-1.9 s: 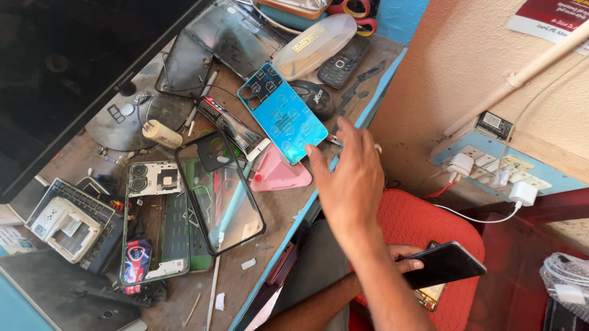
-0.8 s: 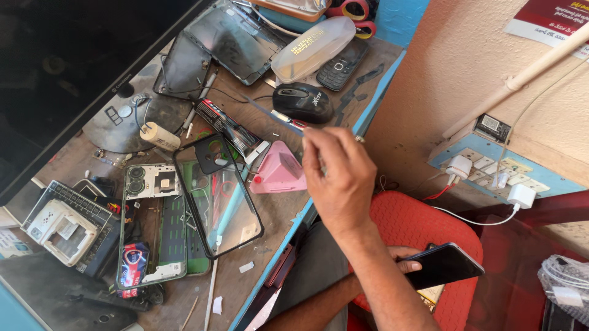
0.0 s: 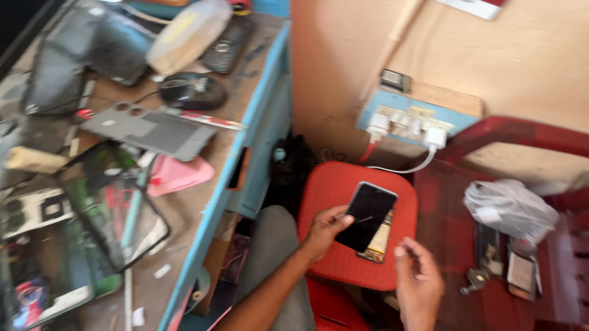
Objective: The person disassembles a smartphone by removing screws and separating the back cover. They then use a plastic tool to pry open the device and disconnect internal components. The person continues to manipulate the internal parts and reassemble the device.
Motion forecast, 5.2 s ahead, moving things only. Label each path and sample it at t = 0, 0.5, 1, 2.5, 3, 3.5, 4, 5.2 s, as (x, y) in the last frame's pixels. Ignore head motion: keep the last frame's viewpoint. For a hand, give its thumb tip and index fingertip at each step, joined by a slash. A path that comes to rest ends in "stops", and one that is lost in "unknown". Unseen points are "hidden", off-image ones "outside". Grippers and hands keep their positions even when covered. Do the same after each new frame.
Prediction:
lavender-framed smartphone with open back: (365, 217) (384, 209) (399, 197) (408, 232) (373, 240) (384, 231) (377, 230) (372, 229)
tiny thin metal piece: hidden hidden hidden hidden (273, 165) (414, 202) (405, 233) (406, 236)
left hand: (350, 219)/(357, 208) (377, 221)/(376, 203) (380, 207)/(383, 200) (387, 240)/(390, 233) (369, 236)/(374, 230) (371, 239)/(382, 226) (366, 237)/(376, 225) (360, 237)/(370, 224)
right hand: (400, 246)/(406, 236) (379, 233)/(382, 223) (394, 198)/(395, 191) (19, 170)/(16, 166) (274, 171)/(275, 165) (412, 216)/(419, 199) (410, 236)/(409, 228) (412, 242)/(413, 230)

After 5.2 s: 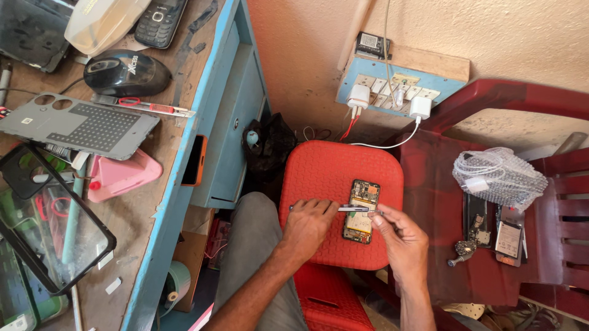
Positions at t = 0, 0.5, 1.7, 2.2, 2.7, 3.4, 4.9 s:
lavender-framed smartphone with open back: (337, 209) (335, 208) (342, 214) (343, 216) (352, 220) (351, 226) (368, 232)
left hand: (326, 219)/(335, 204) (326, 218)/(335, 202) (325, 226)/(339, 206) (327, 223)/(341, 210) (334, 226)/(345, 215) (332, 234)/(347, 218) (361, 247)/(359, 234)
right hand: (378, 218)/(379, 205) (371, 218)/(371, 211) (366, 220)/(368, 208) (374, 225)/(368, 214) (378, 225)/(380, 214) (381, 237)/(376, 225) (376, 232)/(395, 205)

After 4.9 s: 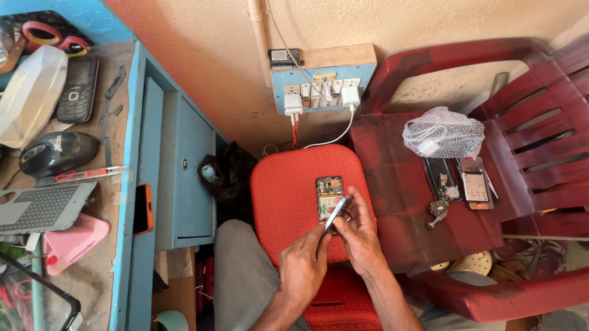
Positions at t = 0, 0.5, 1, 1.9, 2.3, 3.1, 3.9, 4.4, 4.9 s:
lavender-framed smartphone with open back: (331, 221) (334, 235) (333, 237) (334, 246) (335, 250) (343, 244) (345, 235) (323, 226) (322, 219)
left hand: (327, 236)/(322, 225) (337, 237)/(324, 208) (330, 234)/(324, 214) (329, 229)/(318, 206) (326, 229)/(321, 215) (323, 231)/(311, 220) (314, 225)/(310, 218) (296, 211)/(294, 201) (292, 202)/(293, 201)
right hand: (339, 218)/(351, 188) (346, 212)/(333, 212) (346, 213)/(332, 211) (336, 215)/(317, 223) (335, 216)/(323, 227) (328, 222)/(319, 232) (327, 209)/(320, 225) (326, 199)/(324, 199) (322, 200)/(328, 189)

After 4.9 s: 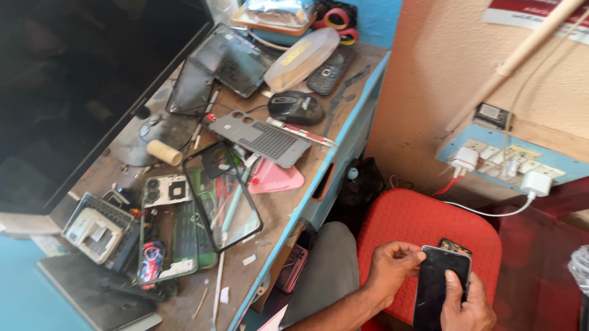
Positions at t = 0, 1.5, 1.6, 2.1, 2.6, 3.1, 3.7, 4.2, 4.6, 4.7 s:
blue phone back cover with grey inside: (260, 138) (260, 138) (260, 138) (260, 138) (289, 70) (281, 117) (282, 127) stops
lavender-framed smartphone with open back: (441, 291) (437, 289) (434, 286) (424, 274) (406, 287) (421, 264) (410, 271) (432, 281) (410, 273) (422, 279)
left hand: (421, 254)/(421, 253) (431, 262)/(429, 250) (431, 264)/(435, 261) (420, 255)/(423, 256) (414, 253)/(418, 254) (424, 255)/(426, 251) (412, 255)/(415, 254) (433, 273)/(419, 245) (413, 260)/(433, 262) (421, 261)/(446, 265)
right hand: (450, 273)/(461, 267) (453, 270)/(459, 265) (446, 267)/(455, 263) (323, 175)/(313, 148) (329, 108)/(328, 110) (310, 137)/(310, 131) (411, 253)/(416, 239) (426, 313)/(436, 304) outside outside

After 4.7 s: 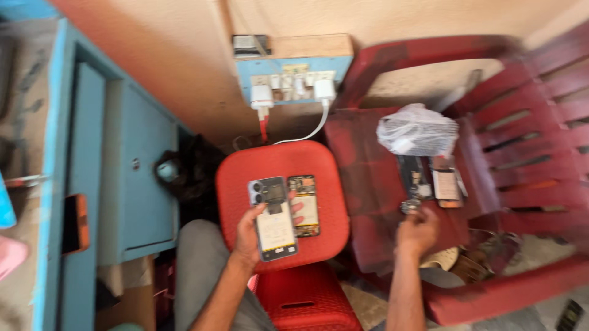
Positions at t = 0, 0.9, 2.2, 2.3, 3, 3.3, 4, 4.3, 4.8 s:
small pale blue screwdriver: (401, 221) (405, 225) (293, 224) (294, 226) (292, 216) (267, 216) (256, 216) stops
left hand: (262, 205)/(287, 190) (277, 210)/(287, 192) (265, 211)/(281, 198) (264, 212)/(281, 200) (270, 214)/(285, 195) (275, 210)/(285, 196) (274, 212)/(284, 197) (277, 212)/(286, 197) (277, 205)/(279, 195)
right hand: (416, 207)/(425, 204) (413, 218)/(414, 217) (297, 230)/(295, 232) (293, 230)/(291, 235) (302, 222)/(297, 217) (291, 218)/(293, 207) (283, 218)/(281, 207) (284, 217)/(283, 207) (276, 205)/(281, 197)

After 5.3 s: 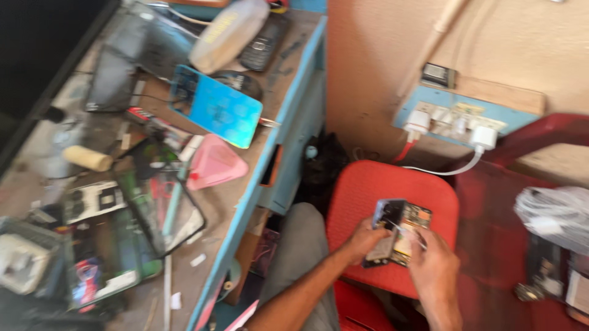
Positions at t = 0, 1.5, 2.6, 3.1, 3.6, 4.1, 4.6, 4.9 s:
lavender-framed smartphone with open back: (384, 233) (384, 238) (384, 238) (387, 226) (377, 234) (388, 245) (392, 251) (396, 250)
small pale blue screwdriver: (408, 235) (411, 241) (411, 242) (423, 248) (435, 255) (448, 261) (428, 250) (429, 243)
left hand: (390, 233)/(395, 223) (386, 239)/(397, 231) (386, 240)/(393, 236) (388, 229)/(405, 218) (376, 235)/(392, 224) (389, 241)/(409, 235) (392, 239)/(410, 246) (396, 238)/(411, 242)
right hand: (412, 232)/(417, 229) (408, 240)/(415, 234) (406, 241)/(416, 229) (434, 241)/(423, 228) (449, 281)/(433, 261) (447, 269)/(446, 256) (422, 250)/(426, 243) (424, 244)/(430, 236)

